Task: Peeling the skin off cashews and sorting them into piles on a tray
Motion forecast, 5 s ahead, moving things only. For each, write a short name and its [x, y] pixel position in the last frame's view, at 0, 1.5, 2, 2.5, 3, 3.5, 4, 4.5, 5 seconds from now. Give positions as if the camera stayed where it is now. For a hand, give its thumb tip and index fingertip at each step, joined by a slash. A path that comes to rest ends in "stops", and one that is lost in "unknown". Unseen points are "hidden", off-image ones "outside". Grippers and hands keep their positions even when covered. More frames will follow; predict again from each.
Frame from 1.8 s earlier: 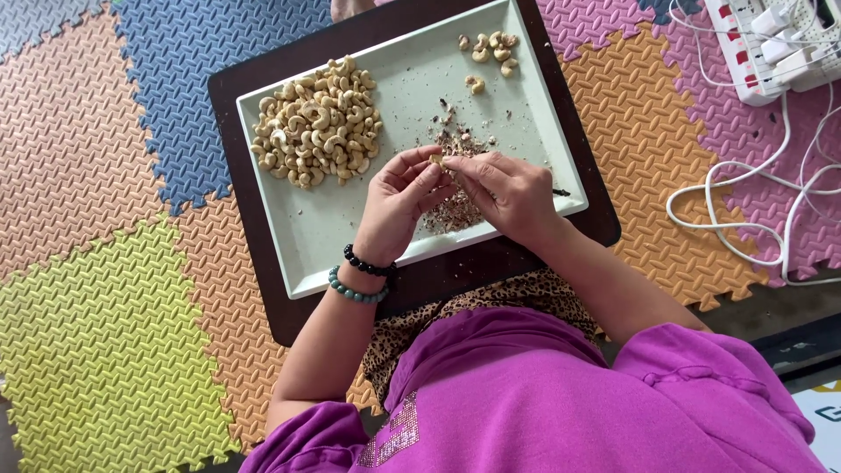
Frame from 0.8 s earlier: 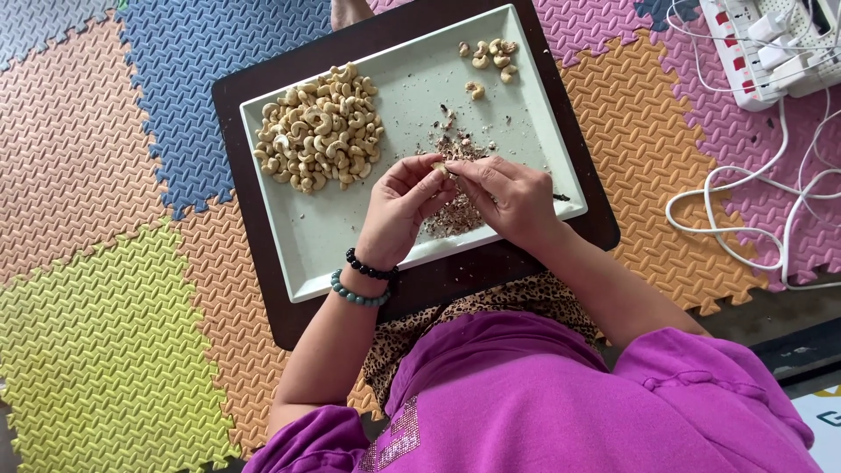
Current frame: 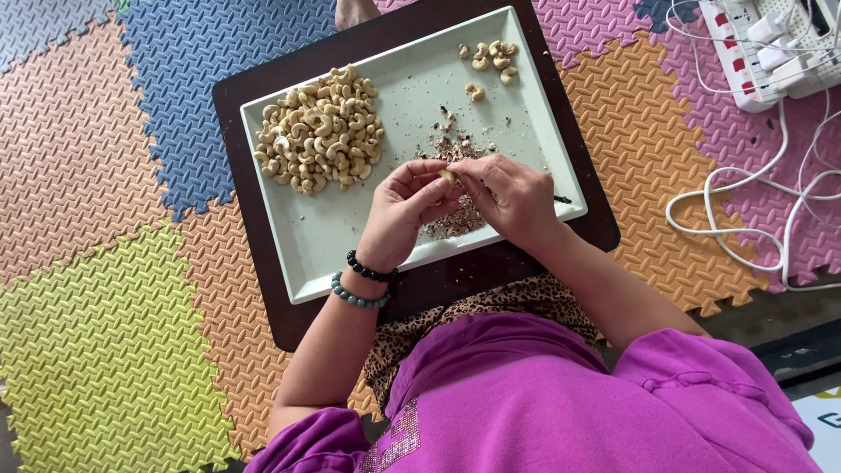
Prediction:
small black-handled knife: [561, 200] [559, 199] [559, 200] [560, 198] [559, 193] [554, 183] [559, 186] stops
cashew nut: [476, 92] [476, 92] [476, 92] [476, 92] [476, 92] [476, 92] [457, 128] [438, 162] [438, 163]
left hand: [443, 180]/[443, 166] [432, 177]/[435, 162] [434, 178]/[435, 162] [432, 179]/[435, 163] [345, 136]/[340, 121] [450, 70]/[460, 66] [452, 101]/[454, 82] [433, 174]/[433, 150] [428, 169]/[431, 152]
right hand: [464, 176]/[457, 169] [462, 182]/[452, 173] [463, 181]/[453, 171] [461, 182]/[450, 174] [458, 186]/[447, 182] [450, 194]/[443, 183] [461, 181]/[448, 170] [458, 174]/[449, 163] [459, 173]/[451, 168]

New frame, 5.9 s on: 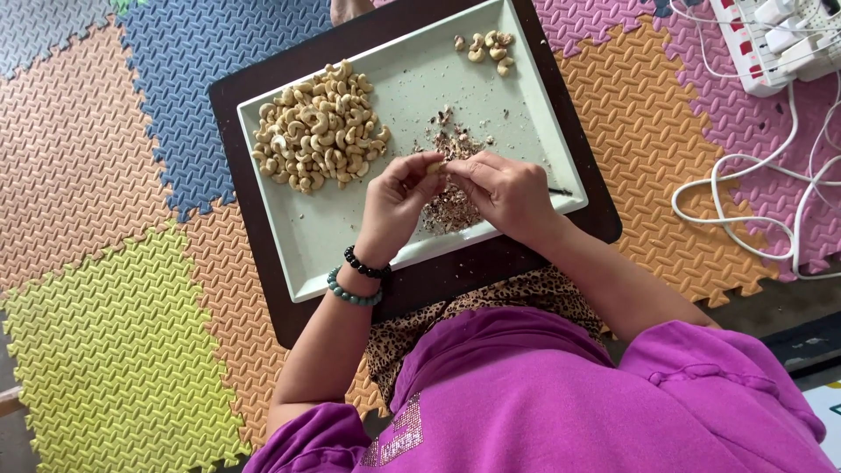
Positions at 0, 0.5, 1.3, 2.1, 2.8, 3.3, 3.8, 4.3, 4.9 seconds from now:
left hand: [435, 177]/[436, 154] [431, 174]/[435, 153] [434, 174]/[427, 154] [438, 177]/[430, 160] [435, 178]/[431, 157] [438, 180]/[436, 160] [439, 179]/[439, 165] [450, 185]/[444, 153] [444, 182]/[443, 153]

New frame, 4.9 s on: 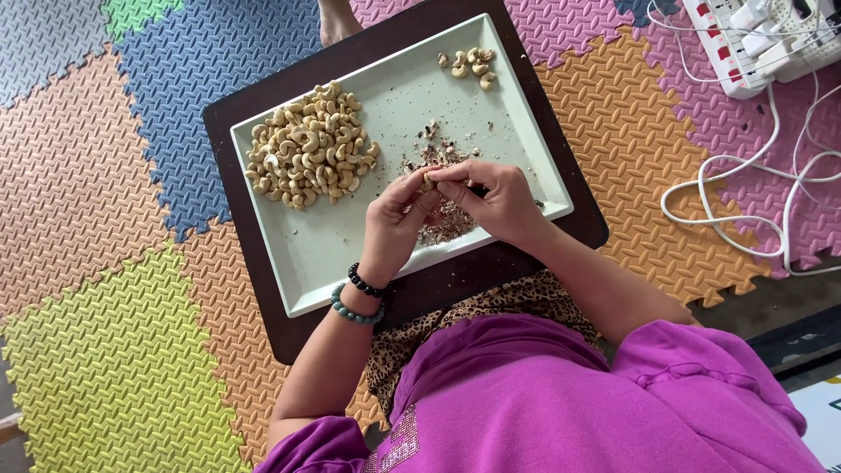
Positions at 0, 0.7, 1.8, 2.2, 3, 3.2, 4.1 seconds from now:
right hand: [435, 182]/[432, 176] [441, 176]/[433, 157] [443, 179]/[434, 174] [443, 182]/[436, 176] [446, 181]/[439, 167] stops

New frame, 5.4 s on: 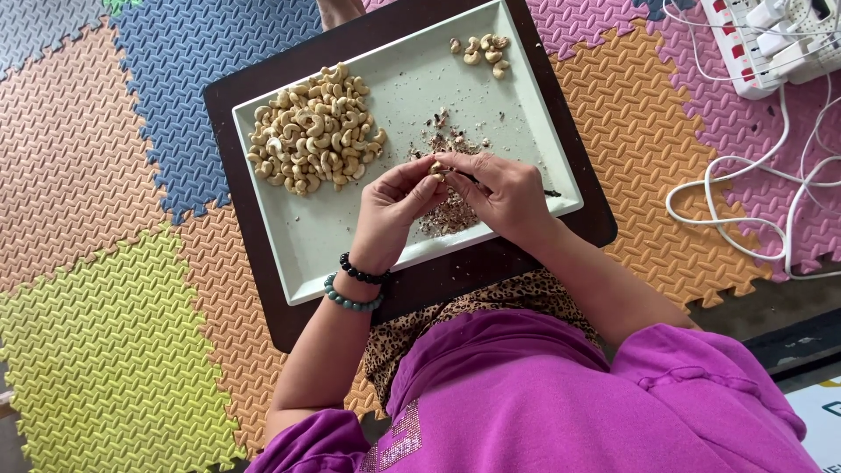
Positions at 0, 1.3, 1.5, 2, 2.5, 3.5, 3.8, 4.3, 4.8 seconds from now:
left hand: [432, 180]/[432, 160] [436, 179]/[431, 158] [437, 182]/[432, 161] [434, 180]/[434, 157] [437, 179]/[437, 159] [422, 168]/[428, 149] [422, 170]/[429, 153] [422, 173]/[428, 155] [416, 168]/[423, 163]

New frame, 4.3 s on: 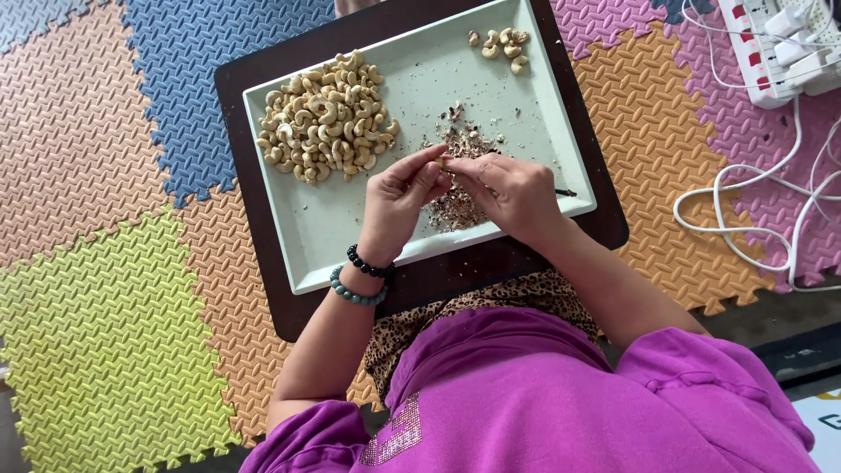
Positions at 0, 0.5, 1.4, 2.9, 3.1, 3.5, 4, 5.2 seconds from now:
left hand: [430, 166]/[437, 148] [424, 160]/[431, 156] [438, 169]/[441, 152] [435, 164]/[446, 158] [437, 166]/[445, 157] [423, 157]/[441, 154] [427, 160]/[435, 164] [462, 48]/[461, 47]
right hand: [458, 177]/[449, 165] [464, 171]/[454, 157] [462, 171]/[450, 157] [468, 164]/[461, 152] [465, 168]/[457, 154] [467, 169]/[460, 158] [465, 168]/[454, 157] [464, 184]/[452, 167]

